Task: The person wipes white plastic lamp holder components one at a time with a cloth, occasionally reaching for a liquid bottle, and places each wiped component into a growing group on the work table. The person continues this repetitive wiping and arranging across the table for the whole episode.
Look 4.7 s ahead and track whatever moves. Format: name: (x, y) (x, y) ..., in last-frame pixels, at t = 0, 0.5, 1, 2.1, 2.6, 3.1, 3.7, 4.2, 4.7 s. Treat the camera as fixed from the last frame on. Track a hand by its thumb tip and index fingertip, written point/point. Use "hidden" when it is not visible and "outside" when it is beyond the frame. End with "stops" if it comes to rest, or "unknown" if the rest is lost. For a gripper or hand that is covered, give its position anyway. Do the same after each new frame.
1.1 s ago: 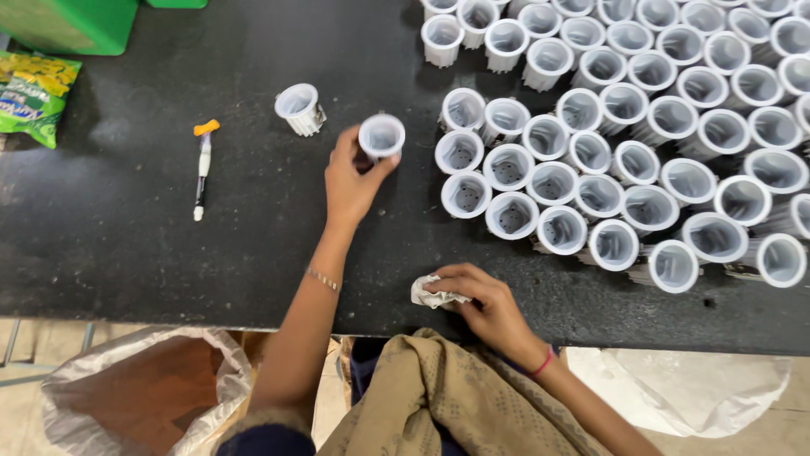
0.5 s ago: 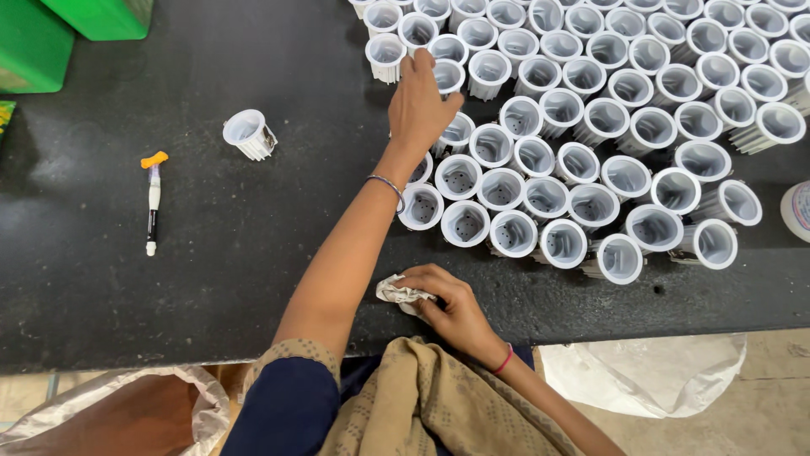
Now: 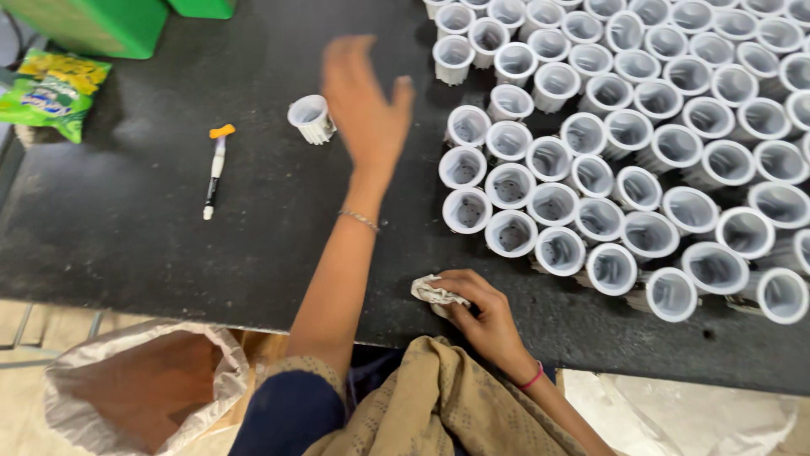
white plastic lamp holder: (311, 118) (363, 182) (386, 237) (384, 226) stops
crumpled white cloth: (434, 293) (433, 287) (378, 226) (409, 267) (432, 285) (428, 286) (421, 286) (426, 288) (427, 299)
small orange snack piece: (221, 130) (221, 130) (221, 130) (221, 130) (221, 130) (218, 129) (315, 395) hidden hidden
left hand: (403, 86)/(369, 45) (377, 210)/(359, 163) (387, 258)/(383, 214) (390, 256)/(375, 201) (195, 137)/(188, 122) (212, 140)/(208, 122) (278, 388)/(300, 368) unknown
right hand: (452, 304)/(434, 285) (447, 297)/(431, 275) (403, 240)/(372, 214) (411, 272)/(401, 251) (434, 292)/(429, 272) (435, 295)/(423, 273) (430, 296)/(420, 275) (434, 298)/(425, 276) (439, 310)/(430, 287)

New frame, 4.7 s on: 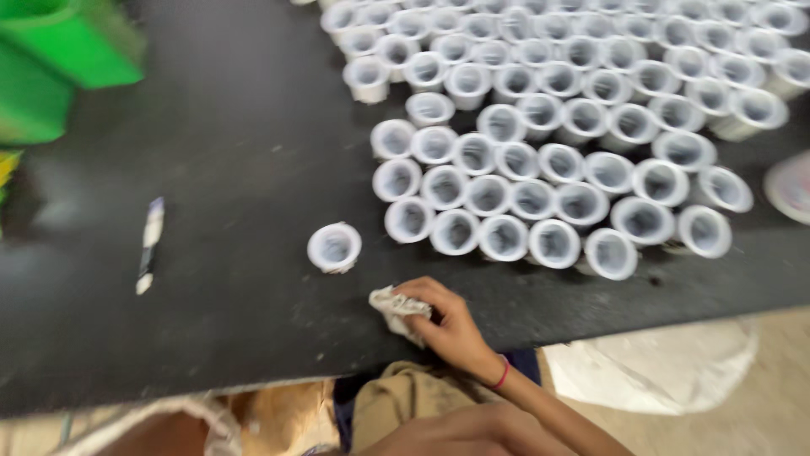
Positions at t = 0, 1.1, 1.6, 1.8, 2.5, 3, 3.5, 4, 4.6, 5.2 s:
white plastic lamp holder: (334, 248) (322, 245) (332, 212) (328, 169) (354, 167) stops
crumpled white cloth: (397, 310) (754, 168) (749, 165) (749, 165) (749, 165) (749, 165) (749, 165) (749, 165) (749, 165) hidden
left hand: outside (338, 266)/(289, 226) (350, 223)/(304, 190) (348, 179)/(305, 150) (351, 152)/(345, 124) (422, 100)/(410, 103) (422, 114)/(413, 110) (431, 112)/(419, 105) (364, 132)/(345, 110) (203, 209)/(182, 184)
right hand: (411, 319)/(397, 298) (760, 187)/(769, 176) (766, 262)/(768, 252) (755, 252)/(754, 242) (741, 251)/(738, 245) (732, 265)/(726, 254) (728, 263)/(724, 253) (727, 258)/(722, 249) (746, 189)/(756, 171) (489, 301)/(476, 283)

